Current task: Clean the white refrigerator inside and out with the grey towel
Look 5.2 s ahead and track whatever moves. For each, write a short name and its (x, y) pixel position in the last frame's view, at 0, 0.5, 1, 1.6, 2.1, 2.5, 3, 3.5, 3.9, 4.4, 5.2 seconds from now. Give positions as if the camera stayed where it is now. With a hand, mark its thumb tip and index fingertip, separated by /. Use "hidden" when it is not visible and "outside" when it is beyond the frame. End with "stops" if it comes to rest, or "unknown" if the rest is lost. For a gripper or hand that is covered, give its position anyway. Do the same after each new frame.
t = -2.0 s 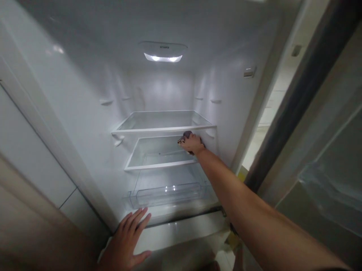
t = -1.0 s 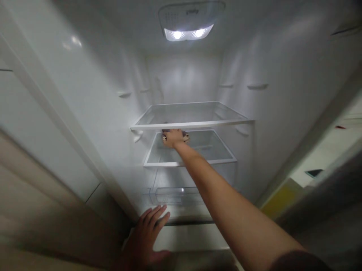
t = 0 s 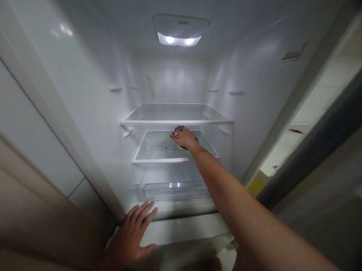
grey patterned towel: (182, 136) (155, 135) (158, 150) (186, 137) (181, 127) (163, 123) (153, 139) (181, 148) (187, 139) (177, 131) (153, 158)
left hand: (155, 243)/(158, 210) (154, 251)/(157, 210) (154, 242)/(157, 211) (153, 239)/(157, 210) (155, 247)/(157, 210) (149, 223)/(157, 211) (153, 245)/(157, 210) (153, 235)/(158, 212) (153, 238)/(157, 211) (155, 243)/(158, 209) (153, 238)/(158, 211)
right hand: (170, 137)/(176, 134) (143, 134)/(147, 132) (146, 154)/(150, 148) (176, 135)/(181, 132) (178, 121)/(182, 118) (156, 123)/(157, 118) (145, 140)/(146, 138) (171, 144)/(177, 137) (181, 133)/(186, 131) (165, 129)/(168, 126) (140, 156)/(145, 150)

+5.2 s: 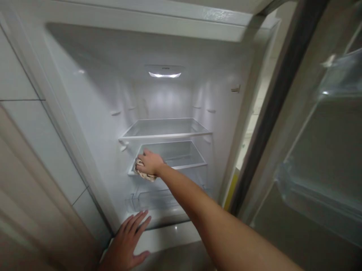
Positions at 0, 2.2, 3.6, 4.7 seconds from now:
grey patterned towel: (147, 168) (147, 146) (179, 147) (164, 165)
left hand: (147, 247)/(151, 218) (147, 259)/(151, 218) (148, 249)/(151, 218) (147, 246)/(151, 219)
right hand: (135, 166)/(139, 161) (138, 142)/(139, 140) (171, 145)/(174, 142) (155, 161)/(159, 155)

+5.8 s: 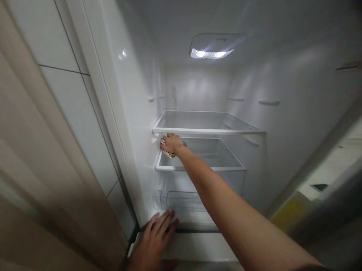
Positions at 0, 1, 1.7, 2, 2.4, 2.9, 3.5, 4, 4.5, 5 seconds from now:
grey patterned towel: (171, 147) (159, 88) (131, 181) outside (94, 58) (145, 221) (181, 223) (235, 230) (208, 227) (178, 223)
left hand: (177, 263)/(178, 221) (175, 254)/(180, 226) (173, 256)/(177, 223) (170, 254)/(180, 231) (170, 258)/(181, 246) outside/(184, 269) outside outside outside outside
right hand: (161, 146)/(163, 141) (154, 91)/(156, 66) (125, 209)/(118, 206) (73, 67)/(84, 39) (53, 96)/(58, 63) (141, 238)/(139, 239) (177, 242)/(175, 240) (228, 242)/(222, 233) (198, 246)/(194, 235) (169, 246)/(164, 237)

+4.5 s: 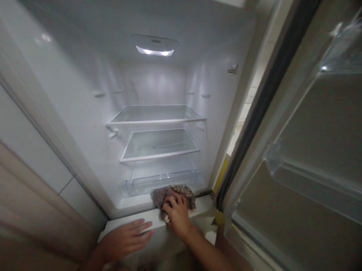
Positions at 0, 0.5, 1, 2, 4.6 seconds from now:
grey patterned towel: (173, 200) (146, 203) (160, 200) (149, 204) (216, 182)
left hand: (142, 246)/(149, 240) (139, 244)/(148, 240) (152, 208)/(157, 194) (144, 206)/(146, 194) (223, 172)/(222, 173)
right hand: (164, 216)/(162, 209) (138, 222)/(133, 217) (162, 224)/(154, 207) (170, 227)/(175, 211) (165, 223)/(172, 213)

